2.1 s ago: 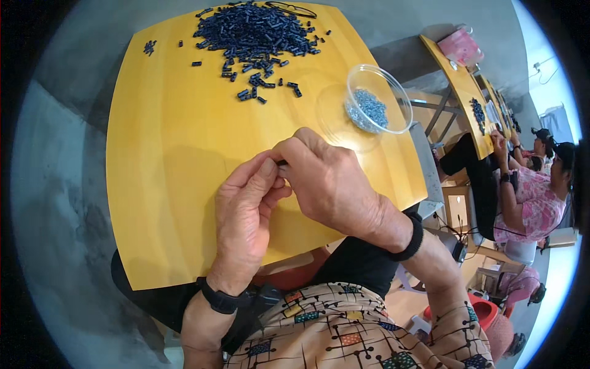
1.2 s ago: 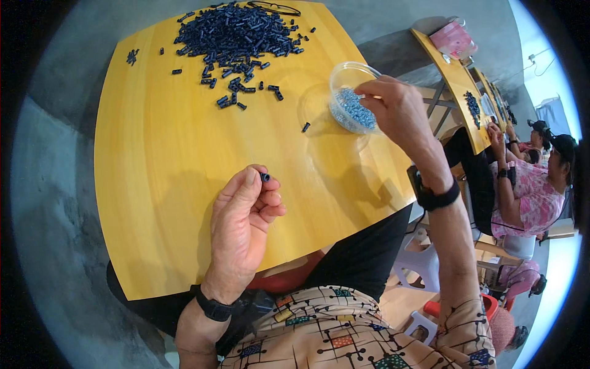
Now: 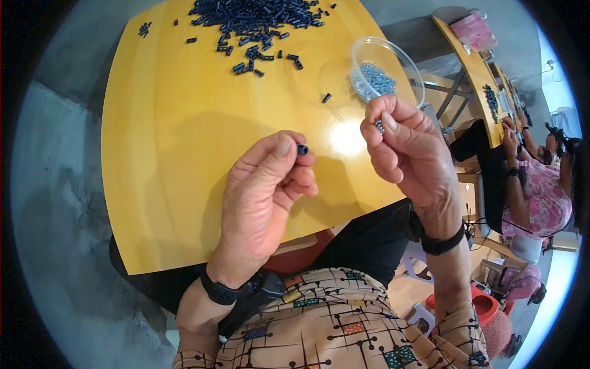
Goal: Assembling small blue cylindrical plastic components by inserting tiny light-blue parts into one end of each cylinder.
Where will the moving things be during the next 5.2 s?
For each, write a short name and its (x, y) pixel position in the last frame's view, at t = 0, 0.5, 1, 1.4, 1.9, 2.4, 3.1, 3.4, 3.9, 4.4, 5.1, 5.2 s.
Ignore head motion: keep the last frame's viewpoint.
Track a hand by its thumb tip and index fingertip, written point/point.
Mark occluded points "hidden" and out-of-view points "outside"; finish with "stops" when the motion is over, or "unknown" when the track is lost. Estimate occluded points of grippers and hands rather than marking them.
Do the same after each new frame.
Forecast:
dark blue plastic barrel: (301, 149) (302, 159) (310, 156) (313, 157) (318, 161) (318, 161) (335, 163) (331, 172) (317, 170) (316, 172) (323, 177) (321, 177)
tiny light-blue metal spring: (379, 127) (399, 82) (406, 77) (410, 74) (418, 72) (400, 102) (359, 165) (348, 176) (346, 171) (341, 179) (330, 179) (329, 180)
left hand: (277, 141)/(296, 140) (282, 149)/(301, 148) (291, 147)/(307, 148) (296, 148)/(311, 149) (303, 147)/(314, 156) (305, 147)/(316, 156) (316, 150)/(330, 150) (316, 163)/(328, 158) (298, 161)/(312, 158) (299, 164)/(313, 158) (311, 171)/(320, 164) (312, 172)/(319, 165)
right hand: (391, 111)/(374, 115) (408, 77)/(396, 73) (412, 72)/(405, 69) (418, 70)/(409, 67) (427, 66)/(418, 70) (428, 62)/(421, 67) (366, 163)/(355, 156) (355, 175)/(349, 163) (354, 170)/(347, 158) (348, 175)/(334, 158) (339, 171)/(325, 153) (337, 172)/(324, 155)

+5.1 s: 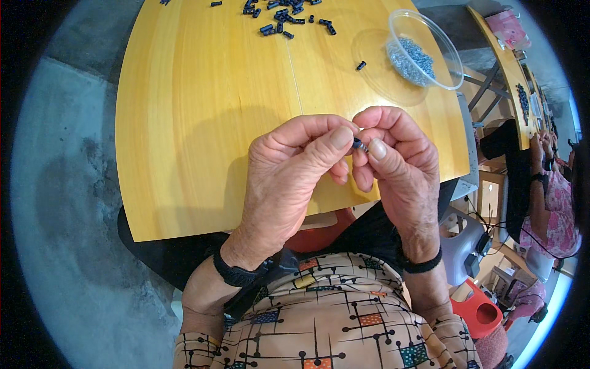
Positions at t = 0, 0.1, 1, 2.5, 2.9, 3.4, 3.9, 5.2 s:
dark blue plastic barrel: (356, 143) (354, 144) (360, 153) (337, 132) (332, 126) (337, 128) (325, 122) (348, 150)
small dark blue plastic plunger: (360, 65) (360, 65) (360, 65) (360, 65) (360, 65) (355, 73) (361, 133) (355, 158)
tiny light-blue metal spring: (363, 148) (361, 148) (364, 155) (340, 133) (335, 127) (340, 129) (329, 123) hidden
left hand: (343, 134)/(352, 129) (343, 136)/(351, 131) (355, 147)/(354, 138) (317, 124)/(336, 120) (313, 117)/(330, 113) (321, 118)/(335, 116) (310, 113)/(325, 108) (340, 139)/(341, 131)
right hand: (374, 138)/(359, 119) (372, 139)/(357, 120) (373, 151)/(369, 130) (350, 115)/(342, 99) (381, 80)/(370, 60) (368, 78)/(365, 74) (369, 135)/(366, 122) (367, 156)/(360, 142)

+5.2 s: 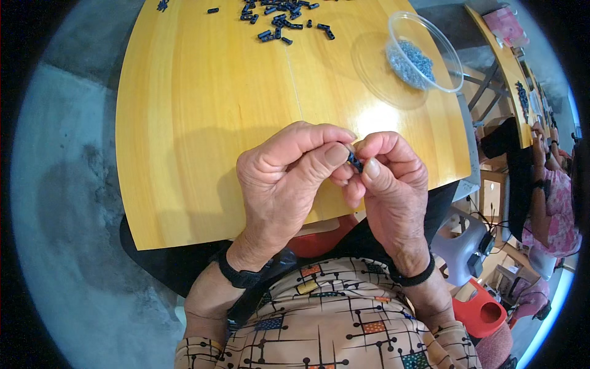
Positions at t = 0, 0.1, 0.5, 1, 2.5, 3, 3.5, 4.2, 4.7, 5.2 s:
dark blue plastic barrel: (351, 158) (353, 159) (350, 156) (353, 159) (360, 153) (357, 144) (365, 151) (369, 162) (370, 174) (373, 172)
small dark blue plastic plunger: (359, 166) (361, 167) (360, 166) hidden (370, 163) (376, 165) (381, 167) (379, 177) (378, 184) (382, 189)
left hand: (343, 147)/(344, 139) (345, 151)/(345, 143) (347, 153)/(347, 142) (348, 155)/(349, 141) (353, 151)/(366, 154) (357, 150)/(366, 152) (358, 153)/(369, 158) (360, 167)/(372, 168) (354, 171)/(371, 175) (366, 185)/(373, 175)

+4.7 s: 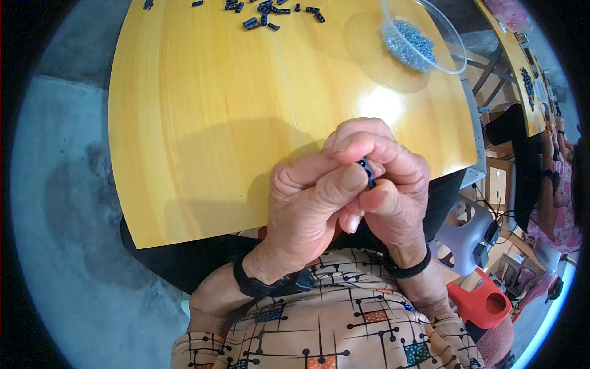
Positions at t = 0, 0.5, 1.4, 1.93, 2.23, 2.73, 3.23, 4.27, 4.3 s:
dark blue plastic barrel: (365, 168) (368, 166) (358, 166) (358, 160) (369, 168) (390, 174) (383, 190) (489, 165) (491, 164)
small dark blue plastic plunger: (372, 183) (374, 189) (363, 175) (365, 177) (375, 181) (398, 193) (388, 207) hidden hidden
left hand: (346, 165)/(367, 169) (359, 182)/(369, 168) (338, 167)/(352, 182) (340, 161)/(363, 167) (360, 170)/(371, 177) (376, 185)/(389, 167) (364, 199)/(386, 186) (378, 185)/(384, 179) (377, 185)/(381, 179)
right hand: (365, 197)/(342, 150) (391, 225)/(333, 131) (339, 201)/(330, 164) (361, 215)/(325, 133) (358, 198)/(340, 172) (378, 217)/(357, 162) (380, 232)/(352, 169) (461, 180)/(471, 147) (479, 172)/(489, 142)

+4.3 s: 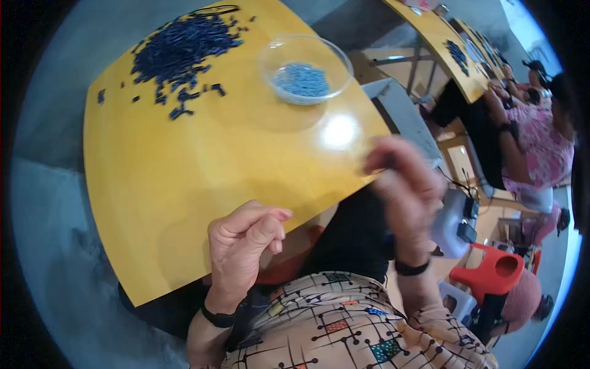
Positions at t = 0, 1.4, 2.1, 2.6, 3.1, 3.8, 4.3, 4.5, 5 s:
dark blue plastic barrel: (173, 113) (176, 115) (177, 120) (175, 122) (191, 167) (195, 169) (193, 167) (191, 167) (209, 173)
left hand: (274, 219)/(284, 213) (180, 120)/(179, 107) (184, 126)/(183, 114) (183, 127)/(175, 122) (192, 170)/(194, 167) (195, 173)/(196, 169) (195, 170)/(195, 166) (193, 170)/(193, 166) (207, 179)/(209, 170)
right hand: (379, 173)/(379, 142) (358, 179)/(346, 157) (348, 149)/(341, 137) (350, 146)/(344, 136) (357, 118)/(345, 103) (302, 82)/(299, 83) (305, 64)/(303, 70) (310, 66)/(302, 71) (295, 139)/(281, 143)

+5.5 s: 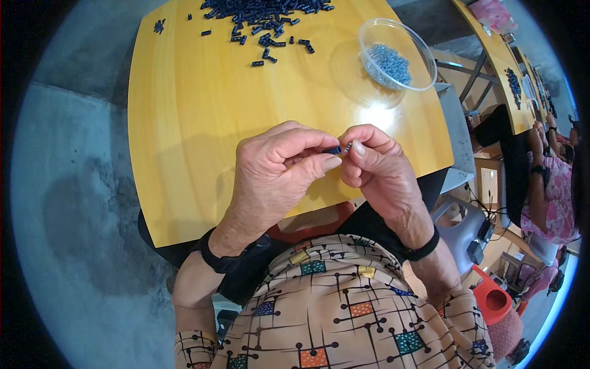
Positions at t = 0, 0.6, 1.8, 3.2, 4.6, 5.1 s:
dark blue plastic barrel: (333, 150) (325, 150) (342, 151) (324, 136) (332, 146) (329, 147)
tiny light-blue metal spring: (348, 148) (335, 147) (349, 151) (348, 147) (337, 148) (333, 148)
left hand: (328, 160)/(329, 145) (322, 158)/(319, 145) (330, 148)/(335, 142) (316, 135)/(324, 128) (321, 143)/(323, 137) (319, 139)/(321, 138)
right hand: (359, 143)/(347, 139) (343, 143)/(333, 141) (359, 151)/(348, 142) (357, 141)/(341, 134) (344, 149)/(338, 141) (337, 150)/(338, 141)

